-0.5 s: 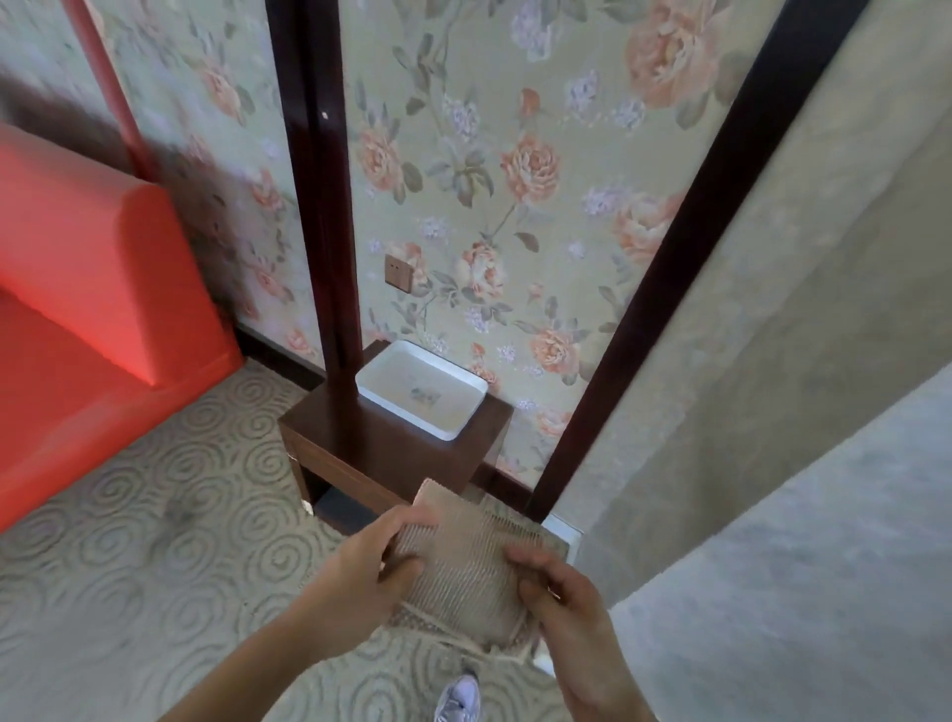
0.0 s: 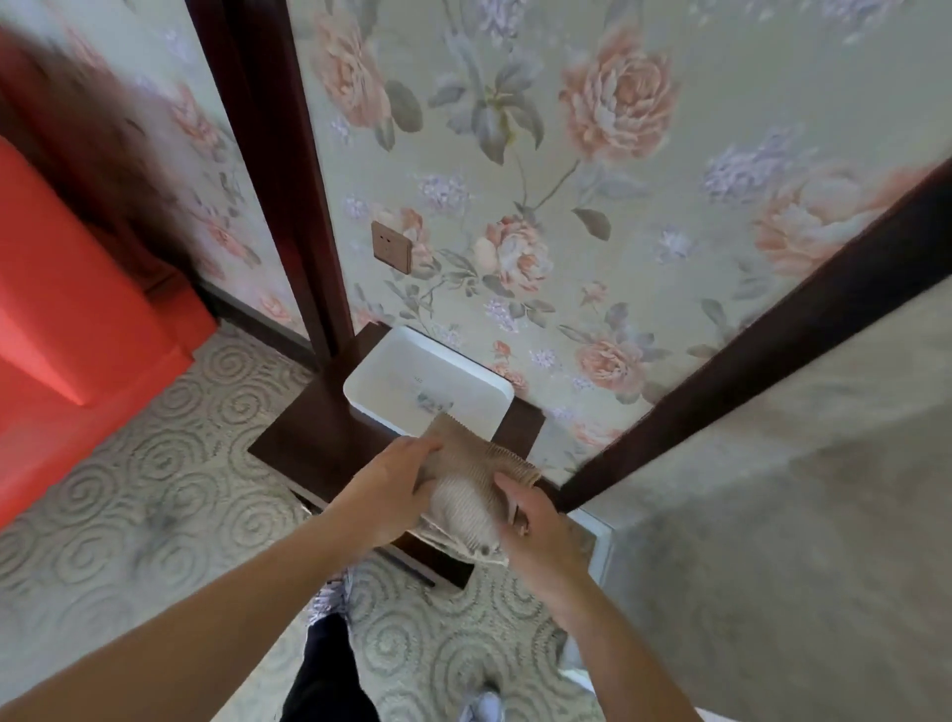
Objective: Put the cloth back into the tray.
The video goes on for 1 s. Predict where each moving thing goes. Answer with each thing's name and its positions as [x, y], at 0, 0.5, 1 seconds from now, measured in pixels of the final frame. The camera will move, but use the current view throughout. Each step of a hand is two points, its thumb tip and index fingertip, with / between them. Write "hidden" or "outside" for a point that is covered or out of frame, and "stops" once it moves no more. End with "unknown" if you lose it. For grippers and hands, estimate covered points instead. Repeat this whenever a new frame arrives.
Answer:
folded brown cloth: [469, 491] [456, 398] [469, 393]
left hand: [432, 478]/[443, 434] [435, 406]/[444, 371] [445, 411]/[454, 384]
right hand: [498, 515]/[492, 472] [466, 416]/[476, 393] [449, 415]/[467, 393]

